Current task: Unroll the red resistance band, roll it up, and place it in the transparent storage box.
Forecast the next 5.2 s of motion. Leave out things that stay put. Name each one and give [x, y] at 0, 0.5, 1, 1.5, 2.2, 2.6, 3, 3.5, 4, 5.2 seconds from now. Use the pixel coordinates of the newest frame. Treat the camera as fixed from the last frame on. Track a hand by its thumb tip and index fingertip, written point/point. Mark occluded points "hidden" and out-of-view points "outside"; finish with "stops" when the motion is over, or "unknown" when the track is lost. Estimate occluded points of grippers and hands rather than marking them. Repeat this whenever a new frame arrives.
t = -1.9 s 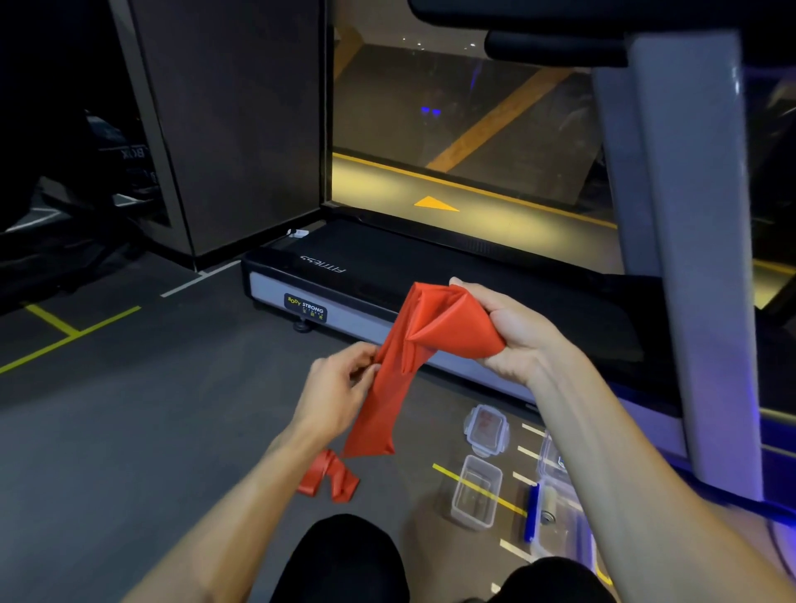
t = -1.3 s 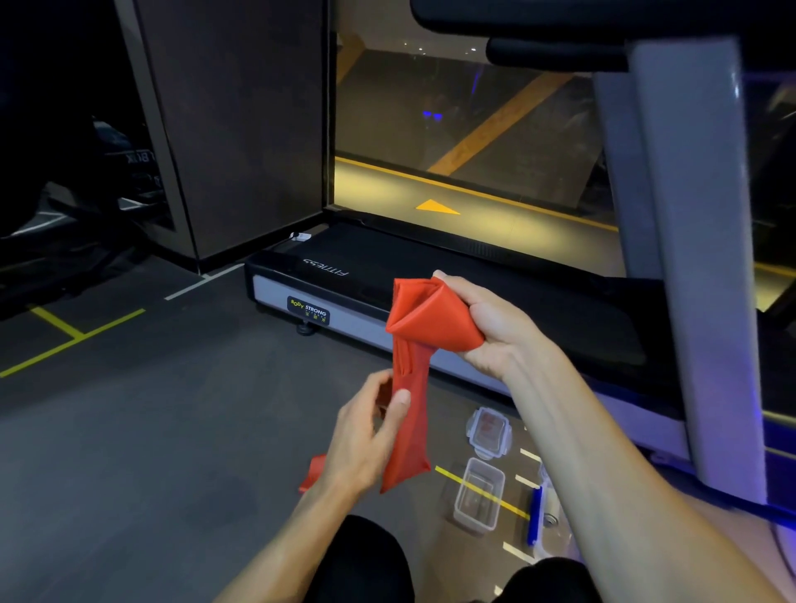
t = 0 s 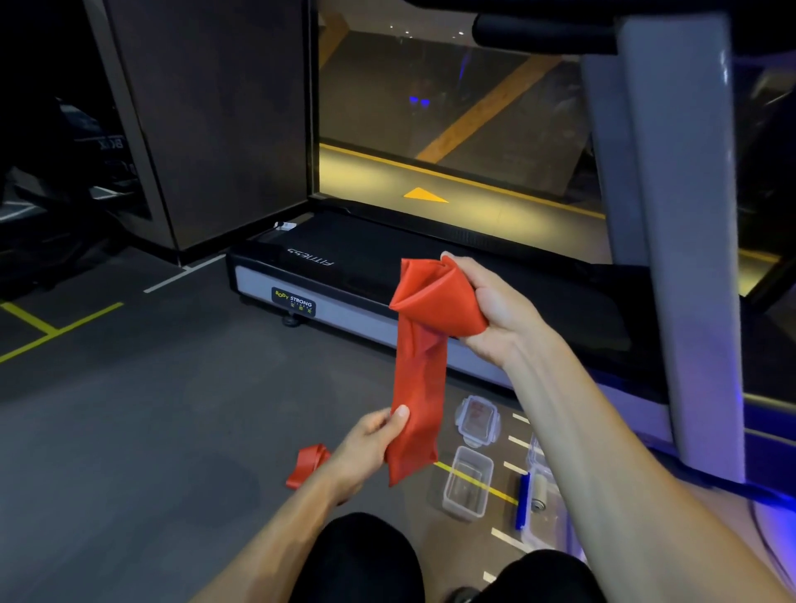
long red resistance band: [425, 338] [427, 343] [424, 376] [408, 336] [409, 325] [426, 383] [430, 361] [426, 403] [404, 404] [377, 442]
left hand: [411, 409]/[424, 429] [373, 456]/[369, 455] [342, 469]/[332, 481] [374, 449]/[369, 443] [382, 379]/[375, 383] [345, 354]/[358, 343] [342, 378]/[335, 380] [379, 355]/[395, 350] [385, 394]/[399, 385] [343, 436]/[367, 418]
right hand: [436, 258]/[439, 270] [467, 278]/[466, 287] [473, 305]/[473, 312] [427, 276]/[428, 286] [431, 255]/[432, 266] [438, 351]/[435, 359] [458, 325]/[463, 338] [439, 386]/[443, 392] [407, 381]/[408, 384] [385, 442]/[386, 451]

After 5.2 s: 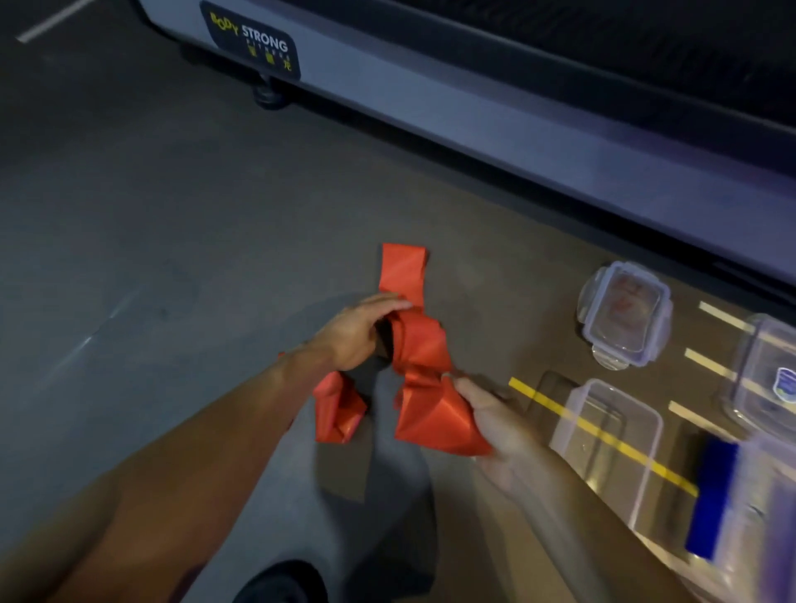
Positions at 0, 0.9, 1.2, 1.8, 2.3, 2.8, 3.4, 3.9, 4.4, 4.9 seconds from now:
long red resistance band: [420, 361] [398, 364] [399, 380] [401, 398] [410, 413] [420, 405] [431, 406] [433, 407] stops
left hand: [357, 337]/[404, 304] [349, 370]/[376, 347] [399, 357]/[388, 381] [387, 409]/[381, 401] [401, 429]/[392, 418] [407, 391]/[400, 378] [418, 391]/[400, 381] [418, 394]/[404, 384] [415, 395]/[413, 342] [425, 386]/[416, 381]
right hand: [437, 378]/[437, 381] [396, 326]/[405, 343] [394, 335]/[411, 348] [465, 367]/[439, 384] [437, 434]/[424, 368] [465, 400]/[465, 376] [484, 389]/[480, 372] [492, 393]/[481, 368] [497, 397]/[481, 373] [505, 400]/[488, 372]

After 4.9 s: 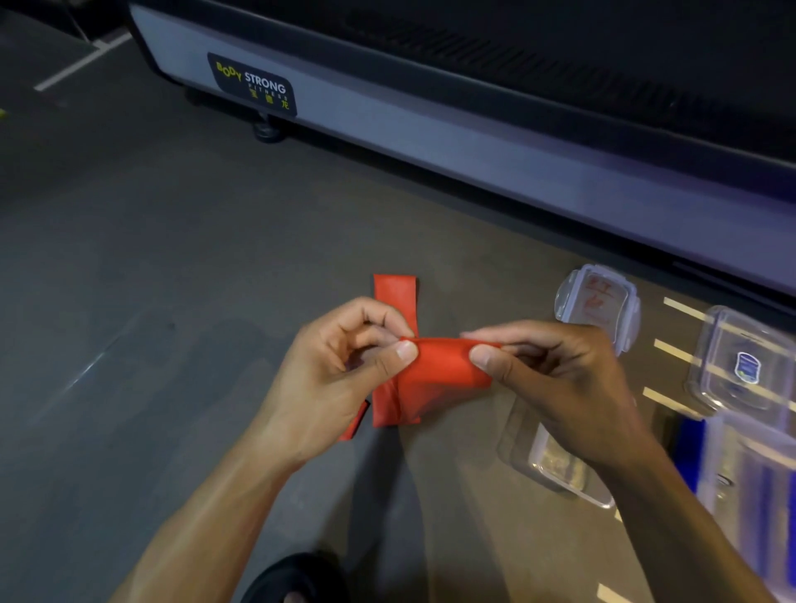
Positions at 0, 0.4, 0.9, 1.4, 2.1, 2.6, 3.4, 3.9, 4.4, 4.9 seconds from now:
long red resistance band: [425, 369] [425, 370] [417, 373] [423, 375] [428, 382] [428, 386] [426, 382] hidden hidden hidden
left hand: [415, 350]/[407, 345] [407, 352]/[415, 346] [411, 345]/[416, 335] [404, 337]/[412, 339] [415, 355]/[426, 350] [418, 353]/[427, 350] [429, 331]/[446, 330] unknown
right hand: [480, 358]/[466, 338] [473, 352]/[462, 319] [465, 355]/[455, 336] [466, 343]/[455, 343] [458, 348]/[459, 370] [464, 356]/[470, 370] [454, 350]/[458, 350] unknown

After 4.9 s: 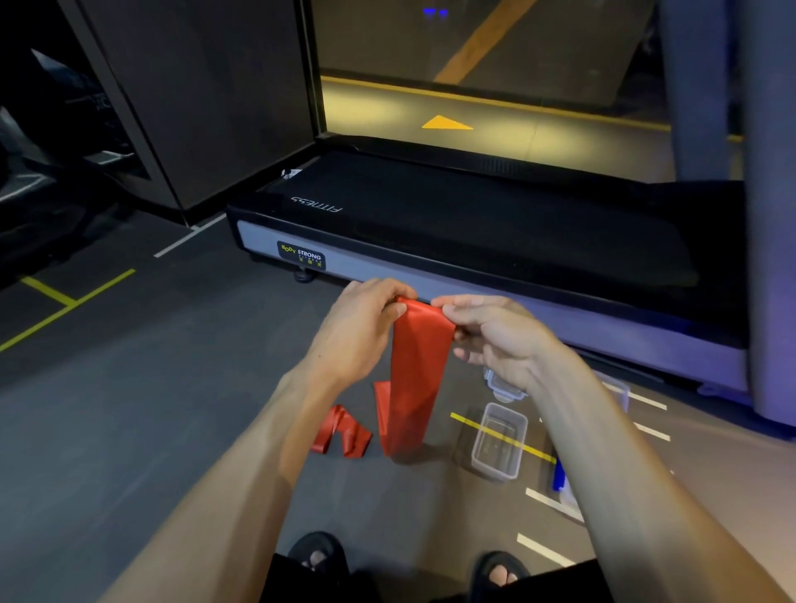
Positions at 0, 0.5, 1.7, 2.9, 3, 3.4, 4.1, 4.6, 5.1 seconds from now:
left hand: [398, 300]/[411, 294] [397, 305]/[405, 310] [393, 313]/[406, 314] [401, 312]/[410, 320] [400, 315]/[408, 326] [403, 320]/[415, 308] [400, 303]/[408, 309] [397, 309]/[404, 295] [402, 297]/[411, 308]
right hand: [443, 314]/[430, 309] [432, 306]/[430, 312] [413, 311]/[414, 332] [419, 304]/[425, 336] [416, 315]/[417, 331] [420, 314]/[417, 325] [418, 309]/[416, 312] [418, 299]/[419, 318] [415, 282]/[439, 322]

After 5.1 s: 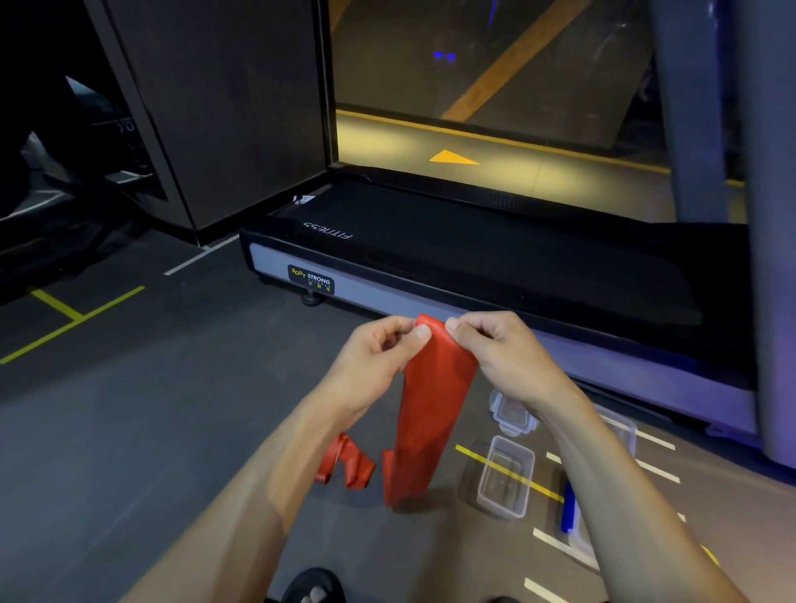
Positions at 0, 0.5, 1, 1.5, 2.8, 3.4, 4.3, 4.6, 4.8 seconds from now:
left hand: [425, 329]/[432, 339] [423, 333]/[435, 336] [427, 338]/[439, 335] [436, 345]/[449, 337] [423, 342]/[435, 338] [432, 340]/[449, 341] [426, 340]/[439, 342] [430, 340]/[440, 349] [427, 339]/[439, 352]
right hand: [440, 315]/[460, 355] [443, 316]/[444, 354] [455, 326]/[439, 341] [446, 330]/[448, 339] [439, 331]/[438, 342] [449, 323]/[453, 326] [434, 333]/[438, 350] [442, 327]/[448, 340] [446, 322]/[445, 329]

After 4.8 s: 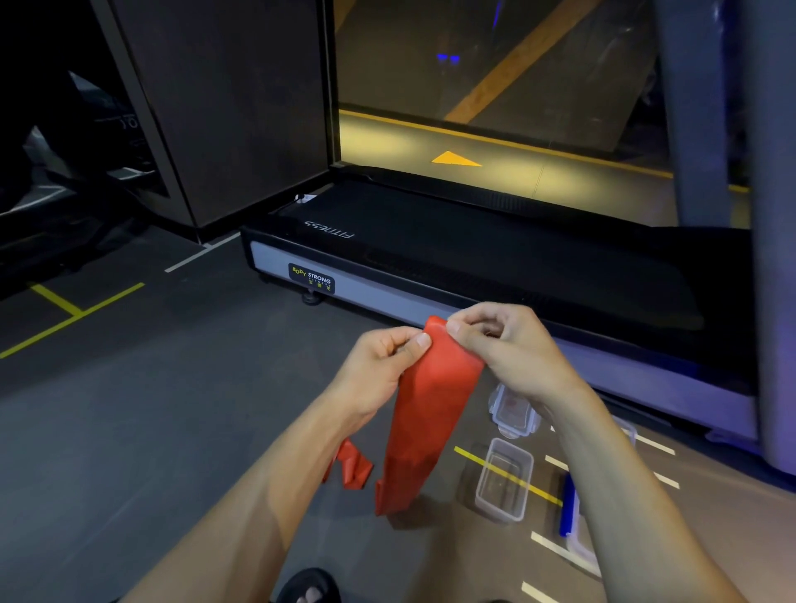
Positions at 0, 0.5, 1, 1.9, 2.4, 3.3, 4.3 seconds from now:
long red resistance band: [423, 413] [416, 415] [417, 415] [418, 413] [414, 422] [418, 416] [421, 432]
left hand: [427, 339]/[439, 352] [429, 330]/[441, 340] [425, 340]/[439, 334] [425, 338]/[438, 326] [433, 340]/[437, 338] [428, 340]/[437, 328] [437, 340]/[443, 337]
right hand: [447, 322]/[445, 328] [438, 320]/[445, 361] [441, 335]/[434, 336] [442, 331]/[441, 333] [433, 353]/[436, 366] [444, 334]/[446, 324] [450, 335]/[437, 345]

